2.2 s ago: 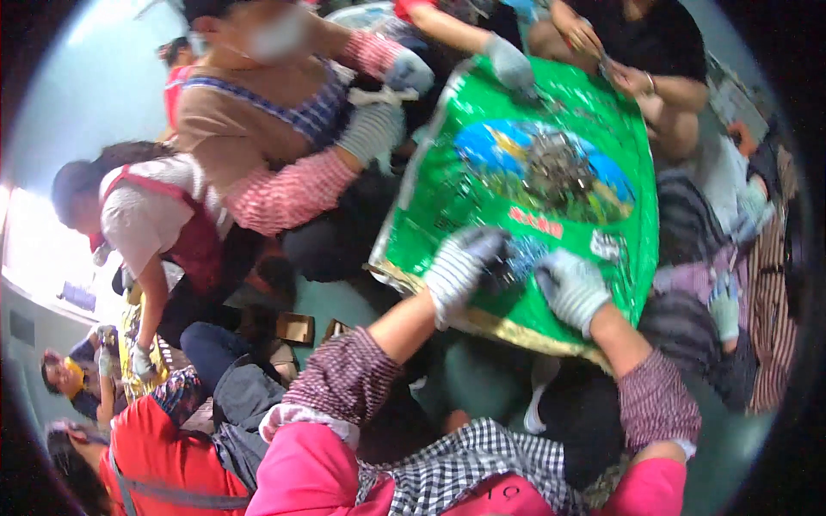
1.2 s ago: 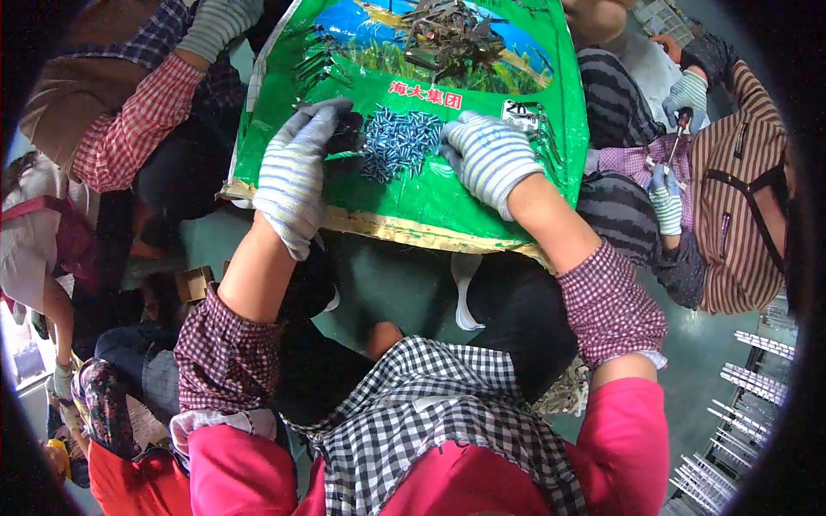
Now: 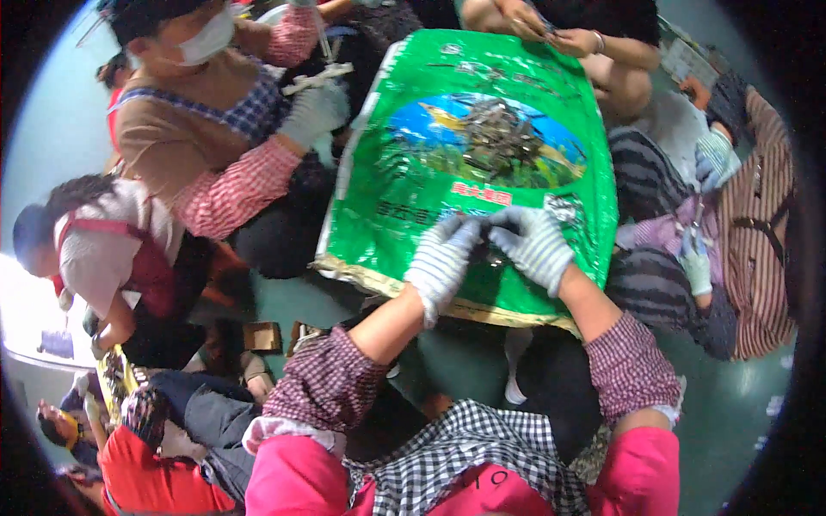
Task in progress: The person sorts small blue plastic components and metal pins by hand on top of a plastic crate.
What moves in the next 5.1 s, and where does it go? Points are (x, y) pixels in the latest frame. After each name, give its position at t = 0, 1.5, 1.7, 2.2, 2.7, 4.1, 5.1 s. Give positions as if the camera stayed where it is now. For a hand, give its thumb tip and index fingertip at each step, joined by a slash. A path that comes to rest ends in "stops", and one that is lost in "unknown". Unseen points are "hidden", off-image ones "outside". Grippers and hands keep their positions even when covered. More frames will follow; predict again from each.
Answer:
flat dark metal strip: (490, 249) (480, 249) (481, 251) (481, 257) (484, 243) (499, 225) (433, 188)
left hand: (478, 225)/(485, 225) (470, 228)/(481, 214) (472, 233)/(481, 216) (477, 240)/(489, 223) (484, 245)/(484, 227) (499, 240)/(498, 217) (426, 191)/(428, 171)
right hand: (493, 233)/(490, 223) (480, 238)/(479, 223) (478, 240)/(477, 224) (484, 237)/(477, 223) (490, 238)/(482, 216) (495, 230)/(492, 213) (493, 236)/(490, 204)

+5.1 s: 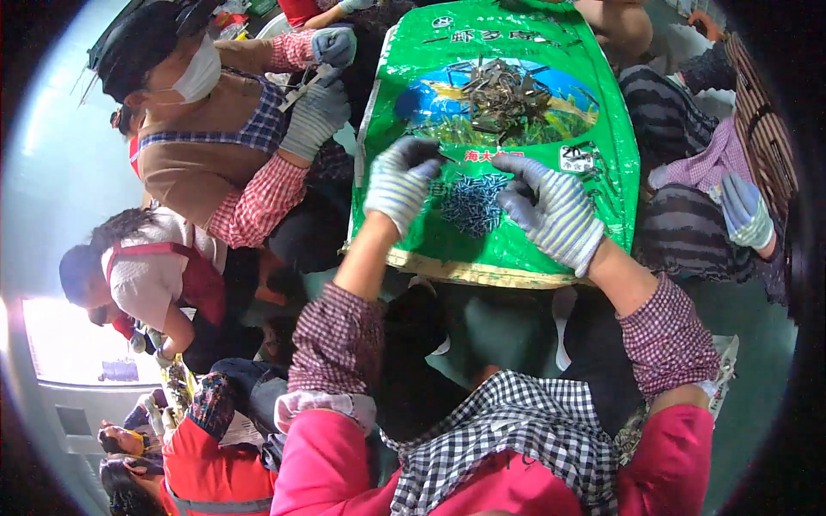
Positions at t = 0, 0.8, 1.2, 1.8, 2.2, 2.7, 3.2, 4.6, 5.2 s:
flat dark metal strip: hidden hidden hidden hidden hidden (532, 171) (502, 190) (453, 180) (461, 175)
left hand: (440, 163)/(438, 143) (398, 109)/(399, 103) (458, 140)/(458, 133) (502, 147)/(488, 132) (488, 148)/(484, 143) (503, 179)/(506, 169) (515, 201)/(508, 193) (440, 170)/(445, 157) (435, 157)/(448, 156)
right hand: (508, 199)/(499, 165) (529, 184)/(517, 156) (575, 120)/(576, 93) (596, 137)/(595, 108) (596, 137)/(593, 114) (529, 150)/(527, 156) (503, 178)/(511, 167) (514, 177)/(505, 162) (537, 178)/(539, 168)

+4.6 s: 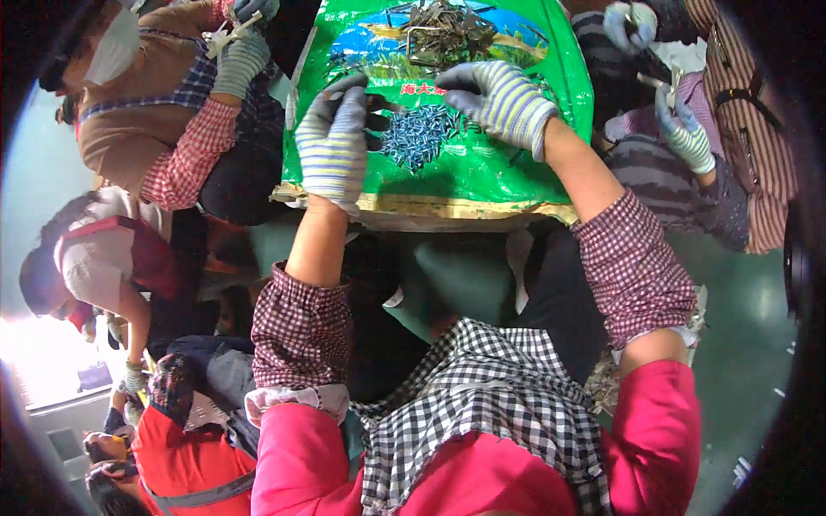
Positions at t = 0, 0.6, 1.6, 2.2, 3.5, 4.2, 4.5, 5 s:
flat dark metal strip: (376, 101) (389, 101) (436, 92) (429, 112) (439, 129) (441, 132) hidden hidden
left hand: (360, 90)/(367, 79) (360, 84)/(377, 85) (405, 75)/(422, 74) (412, 108)/(423, 93) (428, 120)/(435, 104) (429, 124)/(437, 111) (441, 134)/(435, 114) (432, 138)/(434, 115)
right hand: (446, 100)/(437, 86) (474, 105)/(477, 97) (482, 93)/(483, 85) (445, 107)/(439, 96) (446, 126)/(445, 114) (445, 123)/(441, 116) (445, 131)/(443, 124) (436, 129)/(434, 126)

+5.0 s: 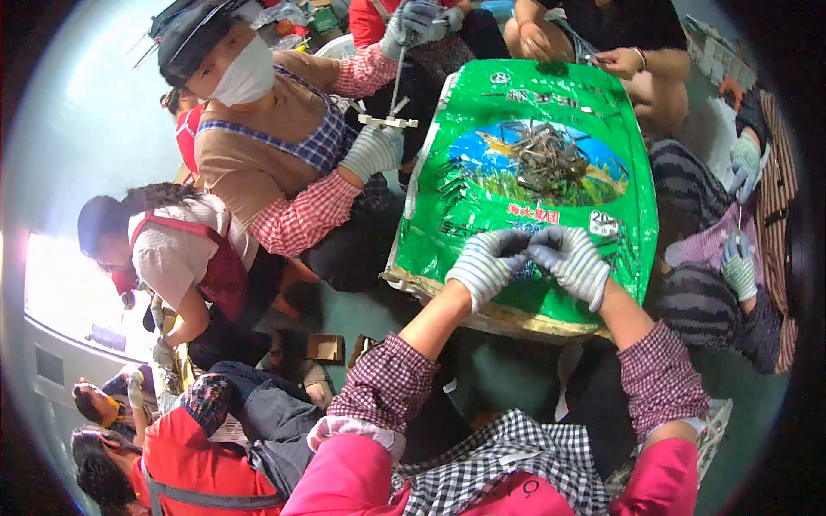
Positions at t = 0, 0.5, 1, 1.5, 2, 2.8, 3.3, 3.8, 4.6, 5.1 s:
flat dark metal strip: hidden hidden hidden hidden (566, 200) (549, 222) (519, 239) (535, 266) (547, 262) (541, 259)
left hand: (527, 258)/(530, 238) (472, 187)/(476, 175) (458, 143)/(457, 136) (528, 200)/(519, 190) (531, 207)/(531, 202) (553, 255)/(544, 219) (507, 227)/(512, 216) (525, 243)/(531, 236) (537, 251)/(542, 240) (537, 275)/(538, 247)
right hand: (532, 253)/(530, 249) (545, 239)/(540, 235) (552, 253)/(548, 240) (542, 260)/(540, 250) (575, 204)/(576, 204) (555, 207)/(550, 204) (550, 274)/(546, 265) (543, 257)/(541, 250) (545, 249)/(548, 236) (543, 259)/(541, 238)

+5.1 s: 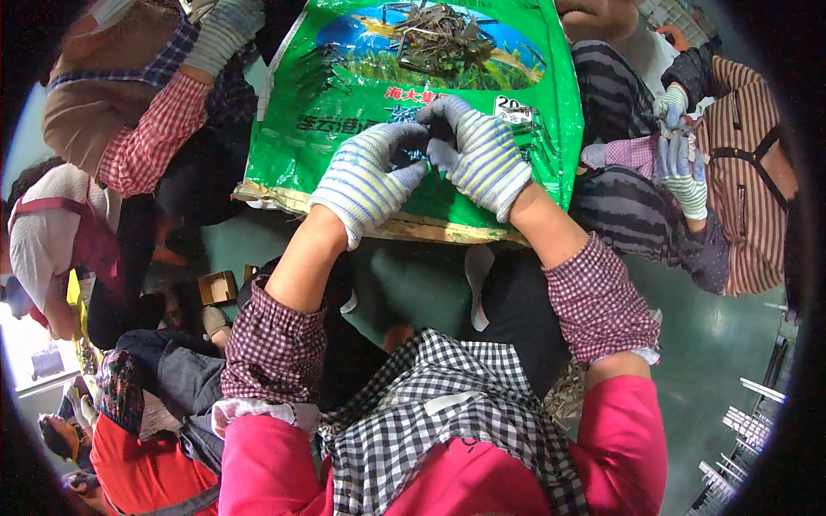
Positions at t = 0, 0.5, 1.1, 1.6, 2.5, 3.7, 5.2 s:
flat dark metal strip: (427, 146) (411, 155) hidden hidden hidden hidden hidden
flat dark metal strip: hidden hidden hidden hidden hidden (424, 103) (409, 136)
left hand: (424, 166)/(423, 132) (406, 162)/(409, 138) (405, 158)/(408, 143) (324, 28)/(314, 23) (371, 16)/(353, 11) (392, 94)/(391, 78) (388, 111)/(397, 106)
right hand: (430, 146)/(426, 121) (414, 153)/(415, 125) (425, 150)/(413, 120) (445, 141)/(437, 112) (437, 165)/(422, 136) (423, 122)/(431, 128) (415, 131)/(420, 122)

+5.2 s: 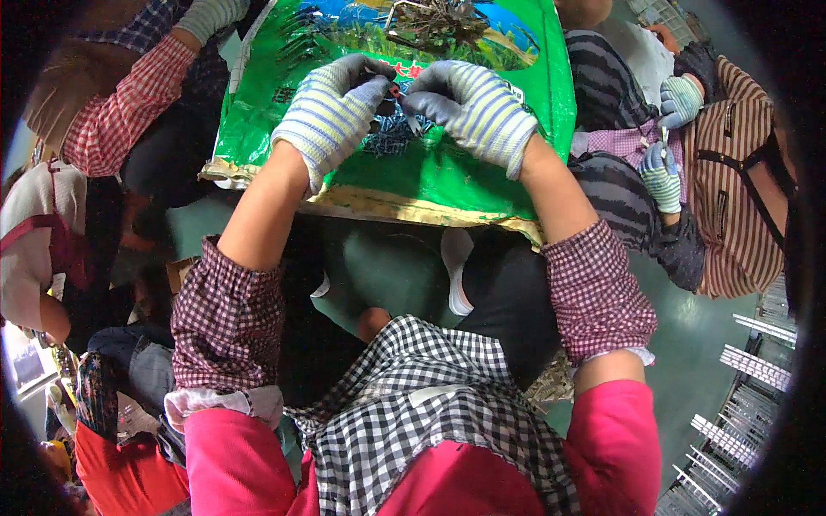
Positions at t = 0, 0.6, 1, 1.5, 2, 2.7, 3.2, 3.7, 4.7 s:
flat dark metal strip: (405, 110) (416, 110) (420, 85) hidden hidden hidden hidden hidden hidden
flat dark metal strip: hidden hidden hidden hidden hidden hidden (461, 42) (482, 34) (398, 43)
left hand: (387, 82)/(395, 78) (408, 100)/(415, 86) (413, 89)/(422, 79) (405, 102)/(411, 75) (412, 80)/(411, 64) (414, 94)/(407, 76) (399, 98)/(394, 80) (410, 81)/(404, 70) (374, 51)/(366, 55)
right hand: (414, 104)/(418, 96) (418, 100)/(423, 92) (425, 87)/(421, 63) (425, 96)/(423, 77) (529, 87)/(533, 79) (440, 48)/(436, 42) (463, 32)/(462, 26) (489, 27)/(485, 28) (414, 54)/(403, 43)

